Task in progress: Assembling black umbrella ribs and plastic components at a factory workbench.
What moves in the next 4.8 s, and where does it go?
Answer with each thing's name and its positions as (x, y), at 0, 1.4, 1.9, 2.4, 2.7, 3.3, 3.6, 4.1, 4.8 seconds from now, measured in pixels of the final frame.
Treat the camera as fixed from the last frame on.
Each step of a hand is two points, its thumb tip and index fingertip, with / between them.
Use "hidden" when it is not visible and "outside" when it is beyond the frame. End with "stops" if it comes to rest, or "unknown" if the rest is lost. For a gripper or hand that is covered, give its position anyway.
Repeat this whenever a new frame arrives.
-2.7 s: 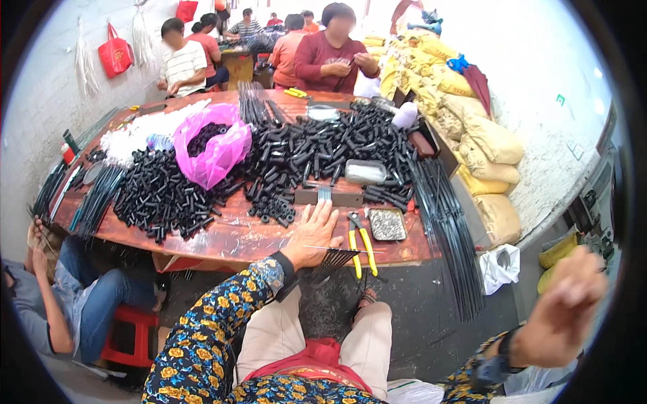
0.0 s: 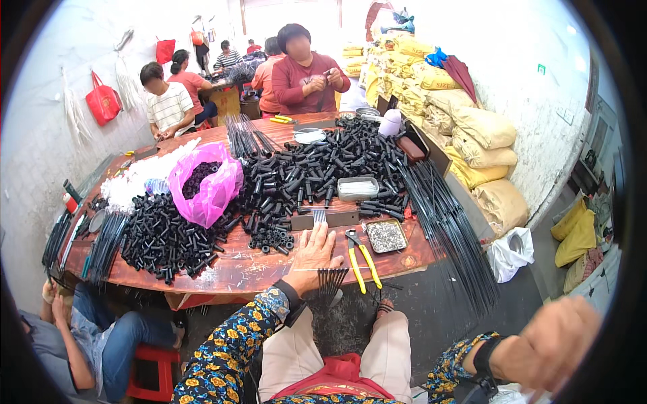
bundle of black umbrella ribs: hidden (332, 277) (327, 300) (338, 206) (352, 228) (300, 288) (286, 280) (301, 290) (380, 296)

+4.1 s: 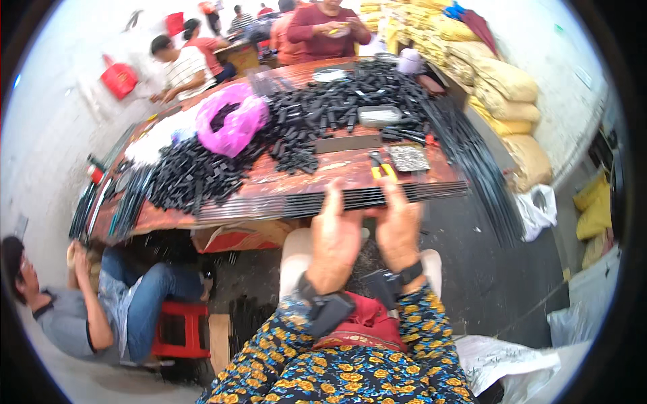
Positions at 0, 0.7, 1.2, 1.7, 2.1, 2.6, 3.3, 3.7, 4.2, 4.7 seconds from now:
bundle of black umbrella ribs: (329, 202) (408, 202) (341, 230) (329, 241) (349, 302) (348, 307) (348, 304) (349, 301) (351, 297) (347, 295)
left hand: (328, 188)/(342, 178) (320, 230)/(331, 228) (287, 182)/(291, 166) (325, 188)/(341, 168) (247, 223)/(275, 210) (329, 237)/(332, 238) (313, 223)/(317, 222) (333, 231)/(337, 230) (337, 241)/(342, 238) (262, 181)/(262, 177)
right hand: (388, 181)/(379, 179) (395, 199)/(393, 197) (329, 253)/(331, 250) (329, 251)/(316, 260) (339, 253)/(329, 263) (333, 254)/(326, 264) (333, 250)/(326, 262) (335, 247)/(329, 259) (341, 249)/(335, 260) (341, 248)/(334, 263)

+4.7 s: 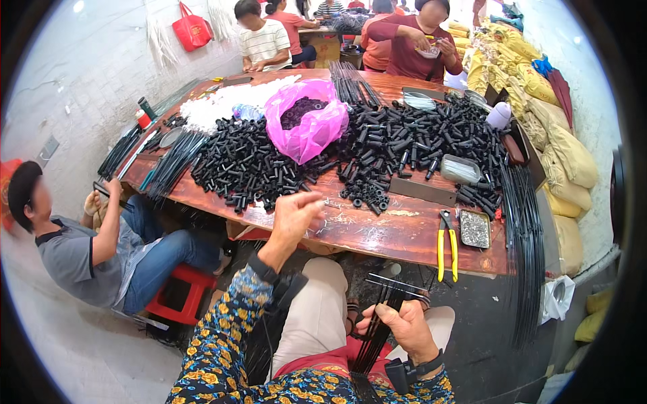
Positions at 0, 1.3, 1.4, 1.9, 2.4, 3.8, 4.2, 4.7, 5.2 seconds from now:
bundle of black umbrella ribs: (368, 351) (371, 354) (372, 353) (367, 361) (371, 366) (371, 369) (370, 367) (369, 364) (372, 359)
long black plastic runner tube: hidden (257, 188) (261, 219) (293, 226) (333, 235) (355, 260) (351, 265) (354, 264) (347, 270)
left hand: (322, 203)/(322, 196) (269, 192)/(274, 184) (259, 198)/(264, 205) (295, 195)/(285, 192) (359, 246)/(362, 235) (376, 274)/(384, 254) (375, 278)/(383, 259) (380, 272)/(384, 265) (380, 272)/(382, 263)

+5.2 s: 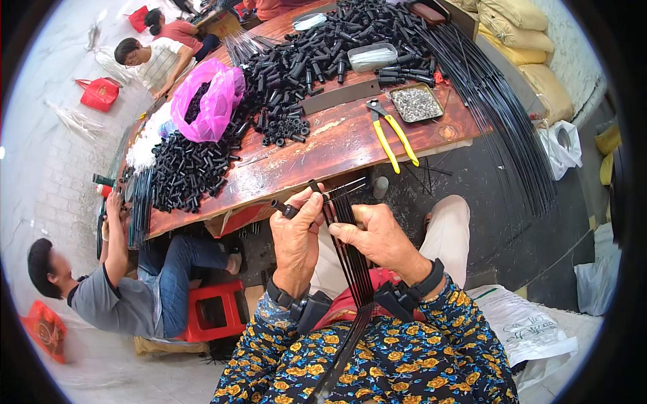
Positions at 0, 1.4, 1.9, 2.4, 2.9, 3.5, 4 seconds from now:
long black plastic runner tube: (285, 209) (292, 215) (293, 217) (286, 217) (291, 215) (294, 216) (286, 164)
left hand: (318, 195)/(319, 185) (309, 204)/(322, 197) (308, 208)/(314, 179) (304, 207)/(302, 182) (309, 205)/(307, 182) (318, 216)/(319, 185) (284, 160)/(294, 148)
right hand: (335, 226)/(342, 236) (334, 225)/(345, 238) (333, 227)/(342, 238) (333, 218)/(334, 230) (328, 223)/(325, 193) (333, 214)/(327, 192) (334, 216)/(329, 205)

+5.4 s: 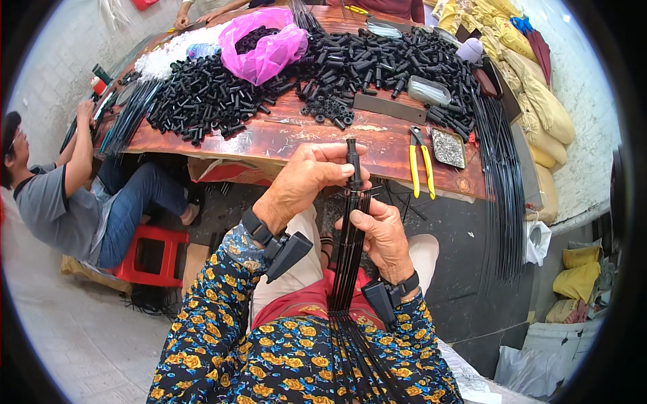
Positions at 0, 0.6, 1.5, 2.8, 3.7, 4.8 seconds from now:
bundle of black umbrella ribs: (342, 293) (342, 292) (347, 291) (353, 247) (335, 215) (331, 213)
long black plastic runner tube: (353, 164) (355, 167) (351, 171) (367, 153) (345, 144) (345, 147)
left hand: (352, 167)/(363, 152) (352, 175)/(368, 150) (342, 201)/(362, 156) (372, 266)/(370, 244) (349, 166)/(344, 154) (344, 171)/(345, 163)
right hand: (354, 211)/(347, 204) (354, 211)/(346, 203) (354, 212)/(346, 203) (361, 193)/(356, 183) (344, 188)/(346, 175) (343, 191)/(341, 210)

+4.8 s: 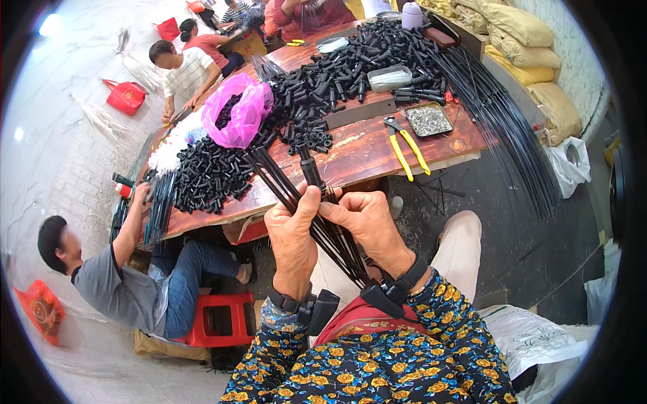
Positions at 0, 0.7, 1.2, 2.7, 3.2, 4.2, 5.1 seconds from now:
bundle of black umbrella ribs: (321, 227) (321, 228) (311, 236) (316, 240) (311, 245) (314, 236) (312, 232)
long black plastic runner tube: (309, 170) (304, 168) (291, 179) (297, 195) (298, 198) (293, 195) (290, 193)
left hand: (315, 189)/(318, 182) (300, 184)/(311, 185) (293, 198)/(308, 190) (283, 211)/(324, 207) (299, 222)/(321, 209) (291, 215)/(322, 196) (286, 212)/(327, 212)
right hand: (322, 205)/(332, 221) (324, 202)/(331, 217) (313, 214)/(317, 219) (320, 231)/(322, 222) (322, 239)/(329, 220) (321, 227)/(323, 214) (344, 208)/(343, 207)

